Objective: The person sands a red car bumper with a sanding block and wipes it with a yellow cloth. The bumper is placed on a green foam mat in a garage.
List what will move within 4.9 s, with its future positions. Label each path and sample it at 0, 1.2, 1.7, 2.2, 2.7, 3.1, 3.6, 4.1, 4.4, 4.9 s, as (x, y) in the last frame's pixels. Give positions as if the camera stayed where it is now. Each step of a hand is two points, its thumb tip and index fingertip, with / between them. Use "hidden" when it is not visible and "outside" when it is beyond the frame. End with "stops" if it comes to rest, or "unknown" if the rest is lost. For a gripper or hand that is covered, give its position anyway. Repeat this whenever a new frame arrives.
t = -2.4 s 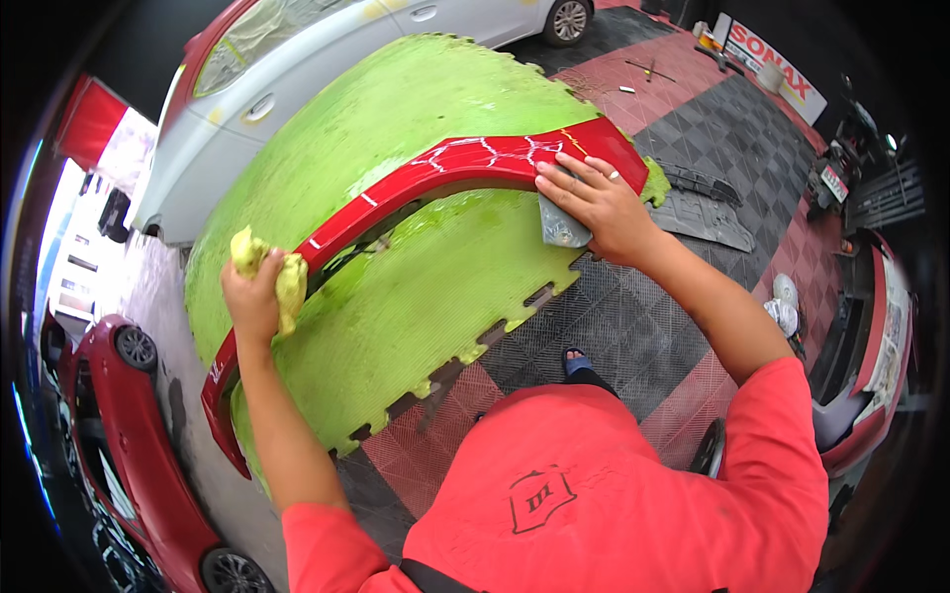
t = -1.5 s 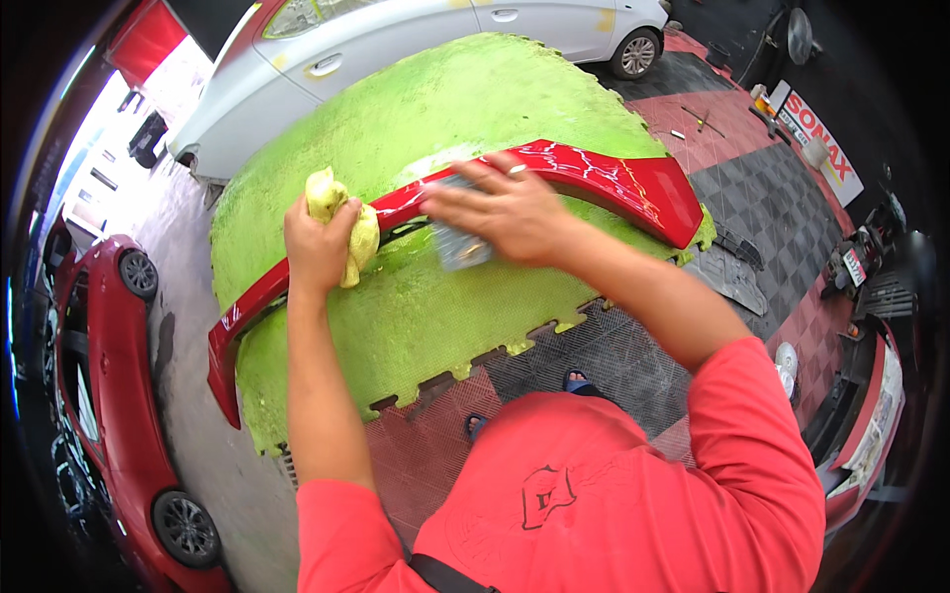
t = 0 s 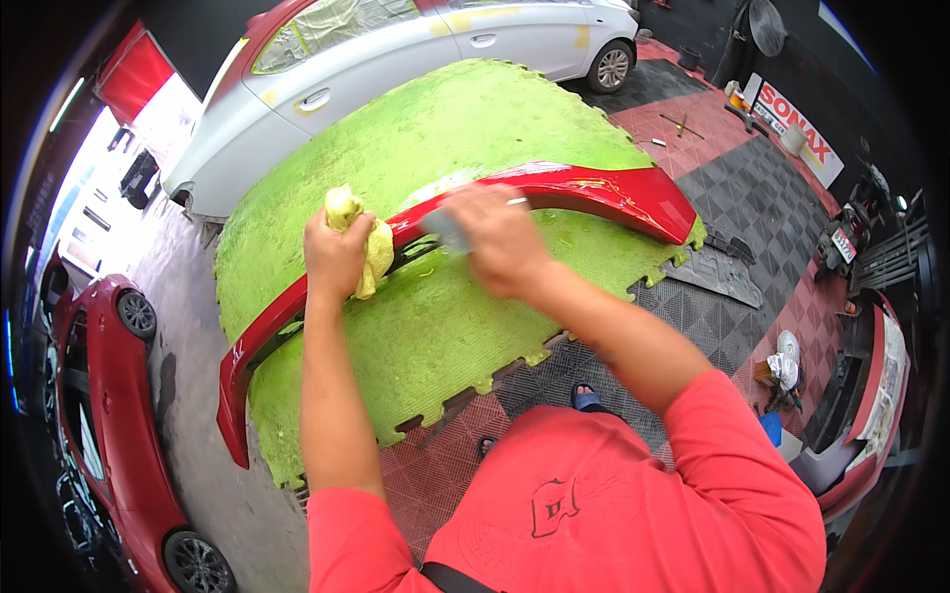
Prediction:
red car bumper panel: (407, 224) (429, 215) (429, 216) (418, 223) (433, 217) (427, 218) (440, 221) (472, 208) (456, 210) (534, 186)
yellow cloth: (362, 236) (361, 241) (364, 240) (369, 237) (363, 244) (354, 235) (668, 185) (650, 207) (636, 197) (500, 169)
gray sanding pad: (448, 228) (573, 182) (550, 183) (512, 206) (607, 201) (665, 187) (693, 206) (688, 204) (687, 202) (655, 221)
left hand: (366, 213)/(357, 219) (364, 226)/(354, 229) (368, 222)/(358, 226) (374, 220)/(363, 223) (362, 226)/(355, 230) (372, 205)/(363, 209) (652, 194)/(667, 161) (671, 240)/(656, 201) (638, 210)/(653, 191) (512, 169)/(492, 166)
right hand: (471, 235)/(451, 207) (572, 192)/(549, 163) (550, 202)/(526, 173) (520, 215)/(489, 184) (606, 214)/(588, 179) (666, 189)/(656, 179) (674, 203)/(680, 191) (677, 205)/(680, 193) (679, 205)/(676, 190) (649, 220)/(645, 194)

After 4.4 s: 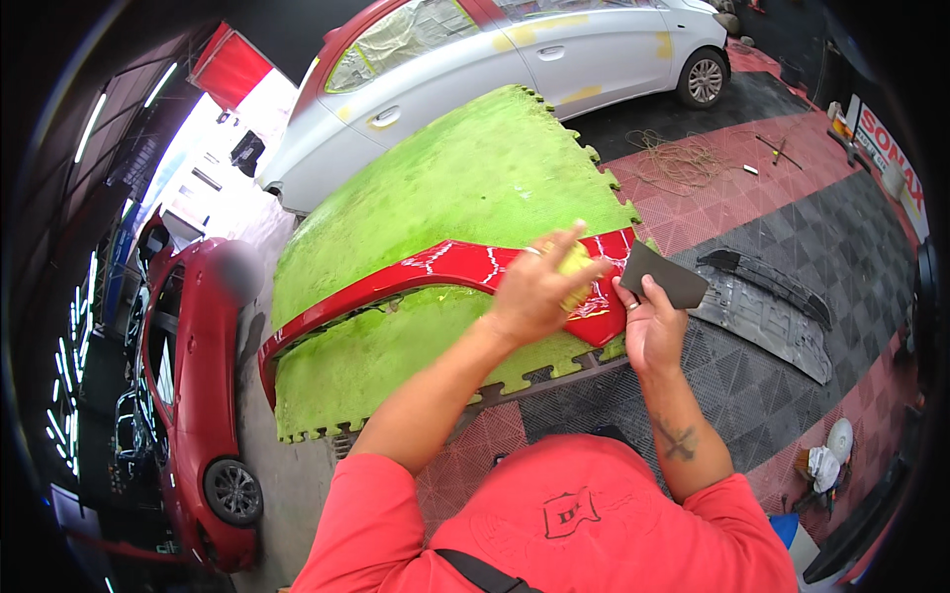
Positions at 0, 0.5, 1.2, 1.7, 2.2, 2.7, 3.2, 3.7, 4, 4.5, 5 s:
red car bumper panel: (371, 288) (448, 263) (403, 281) (400, 283) (411, 276) stops
yellow cloth: (573, 273) (431, 243) (356, 277) stops
gray sanding pad: (662, 277) (591, 303) (505, 287) (488, 275) (583, 286) (628, 254) (555, 282) (634, 267) (649, 312) (500, 296) (523, 285)
left hand: (578, 287)/(595, 267) (441, 242)/(426, 239) (356, 272)/(346, 265) (358, 270)/(347, 264) (356, 272)/(345, 264) (351, 270)/(343, 265) stops
right hand: (647, 280)/(652, 260) (588, 301)/(579, 272) (532, 293)/(492, 257) (505, 284)/(465, 252) (586, 290)/(562, 256) (629, 272)/(624, 236) (585, 288)/(585, 246) (646, 289)/(636, 243) (653, 317)/(643, 273) (529, 304)/(514, 262) (548, 293)/(534, 255)

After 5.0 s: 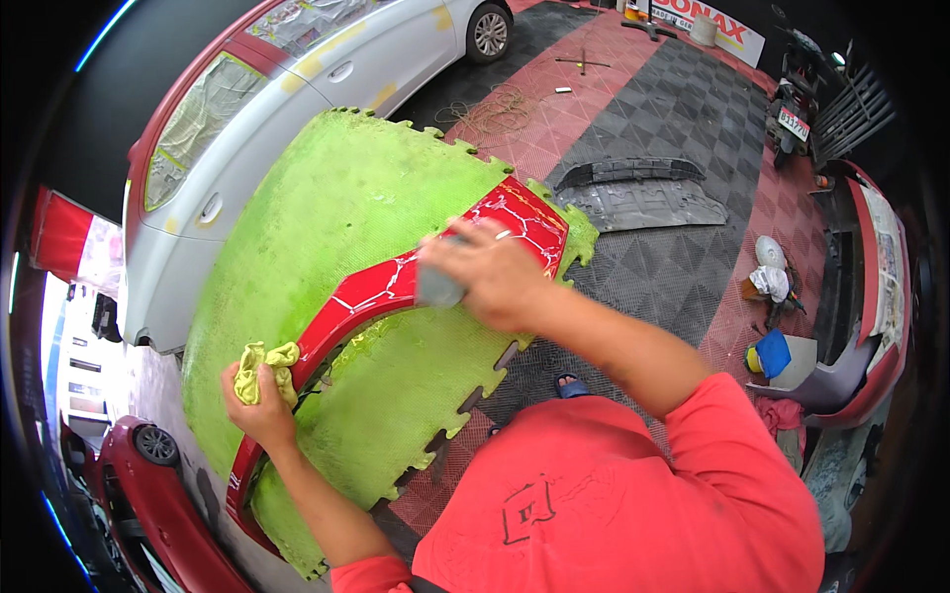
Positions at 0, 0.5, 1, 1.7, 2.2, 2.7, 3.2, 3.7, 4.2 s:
gray sanding pad: (439, 282) (512, 251) (526, 302) (544, 311) (556, 235) (520, 211) (472, 306) (494, 325) (419, 326)
right hand: (467, 275)/(435, 246) (522, 259)/(498, 221) (537, 308)/(512, 263) (559, 316)/(547, 268) (572, 259)/(556, 221) (541, 233)/(520, 196) (497, 304)/(472, 260) (522, 323)/(478, 288) (445, 331)/(385, 303)

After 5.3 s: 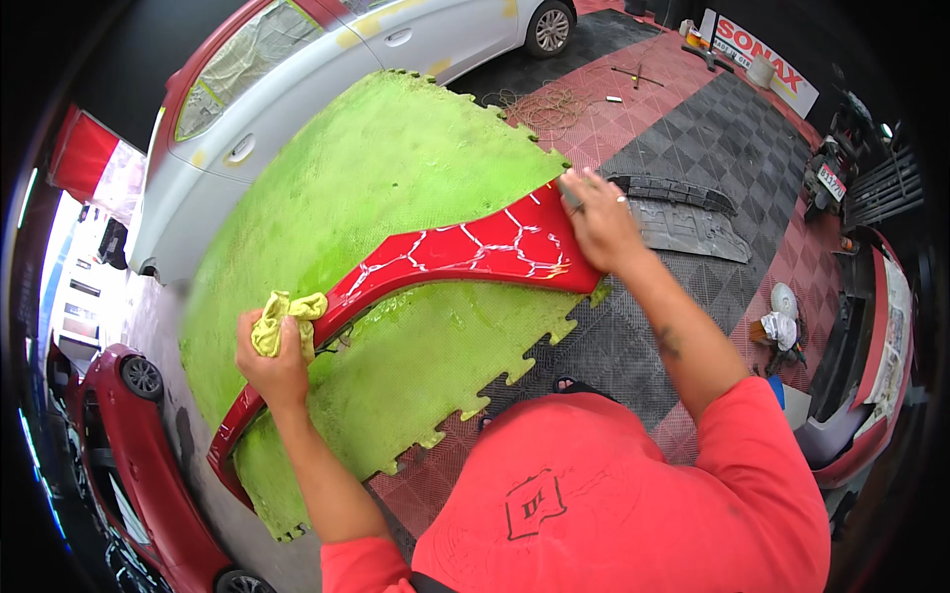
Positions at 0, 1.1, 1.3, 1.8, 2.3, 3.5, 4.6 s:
red car bumper panel: (344, 298) (309, 326) (290, 351) (273, 354) (263, 380) (251, 346) (362, 274)
yellow cloth: (287, 320) (648, 230) (573, 192) (239, 385) (218, 444) (182, 446) (239, 389)
gray sanding pad: (572, 194) (700, 202) (673, 186) (450, 247) (404, 281) (335, 305) (570, 152)
left hand: (283, 318)/(269, 320) (635, 235)/(629, 229) (564, 209)/(554, 199) (245, 380)/(234, 383) (214, 436)/(213, 438) (196, 453)/(174, 428) (249, 381)/(241, 375)
right hand: (563, 211)/(559, 182) (688, 204)/(690, 190) (667, 188)/(663, 175) (444, 257)/(440, 222) (415, 282)/(373, 253) (354, 285)/(315, 269) (555, 183)/(554, 145)

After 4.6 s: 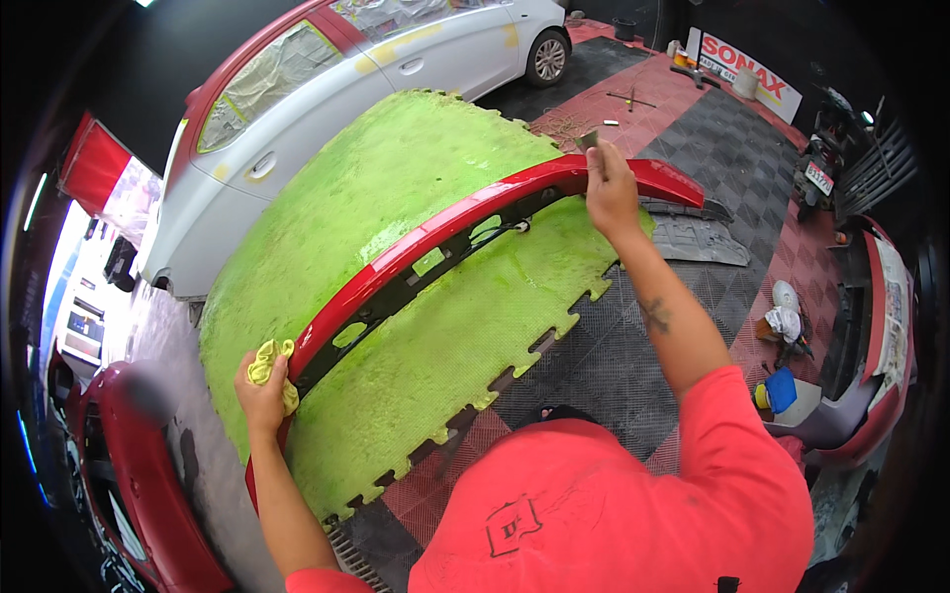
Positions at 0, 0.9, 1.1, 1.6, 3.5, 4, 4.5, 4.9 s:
red car bumper panel: (416, 246) (393, 256) (390, 260) (378, 268) (414, 259) (425, 252) (400, 273) (393, 276)
yellow cloth: (272, 369) (279, 351) (280, 353) (285, 343) (274, 383) stops
gray sanding pad: (592, 147) (471, 216) (361, 314) (332, 366) (532, 187) (586, 163) (493, 213) (473, 238)
left hand: (284, 361)/(274, 356) (284, 342)/(274, 343) (285, 346)/(276, 346) (291, 342)/(278, 340) (279, 376)/(267, 378) stops
right hand: (581, 173)/(579, 141) (495, 223)/(489, 187) (394, 295)/(373, 266) (359, 343)/(328, 318) (548, 194)/(537, 176) (581, 169)/(574, 161) (520, 210)/(505, 193) (488, 229)/(476, 207)

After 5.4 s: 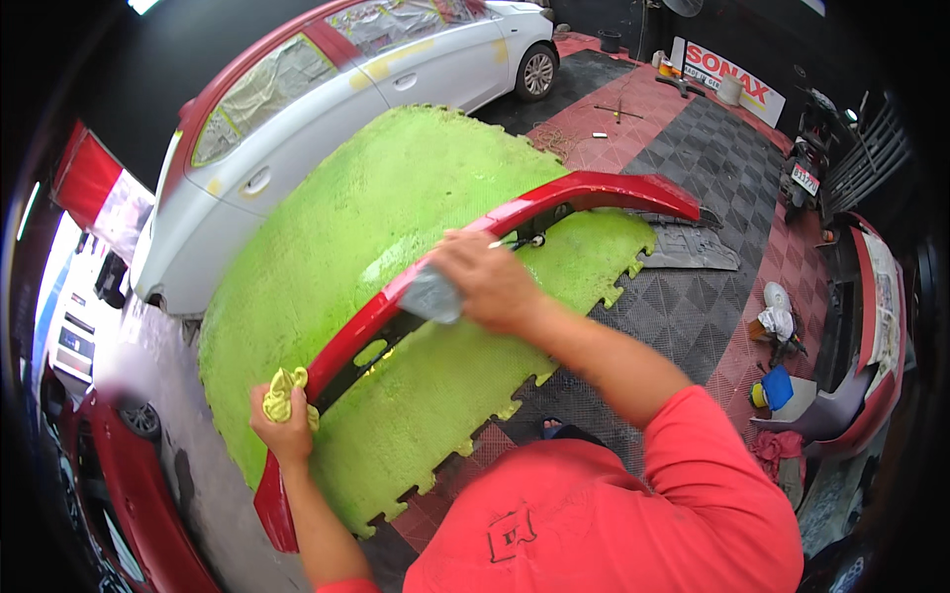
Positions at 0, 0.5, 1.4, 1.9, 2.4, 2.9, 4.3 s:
red car bumper panel: (401, 288) (413, 282) (422, 278) (413, 281) (386, 297) (392, 291) (347, 331)
yellow cloth: (287, 396) (286, 400) (288, 396) (288, 392) (282, 393) (529, 197) (279, 423)
gray sanding pad: (432, 294) (548, 199) (594, 182) (557, 207) (433, 287) (558, 197) (325, 404)
left hand: (296, 386)/(283, 389) (295, 391)/(283, 394) (294, 391)/(282, 393) (295, 388)/(281, 389) (293, 387)/(283, 385) (518, 199)/(508, 190) (303, 445)/(289, 412)
right hand: (468, 269)/(449, 248) (560, 202)/(551, 189) (593, 195)/(585, 179) (551, 212)/(544, 197) (465, 269)/(448, 251) (574, 195)/(556, 179) (341, 391)/(306, 372)

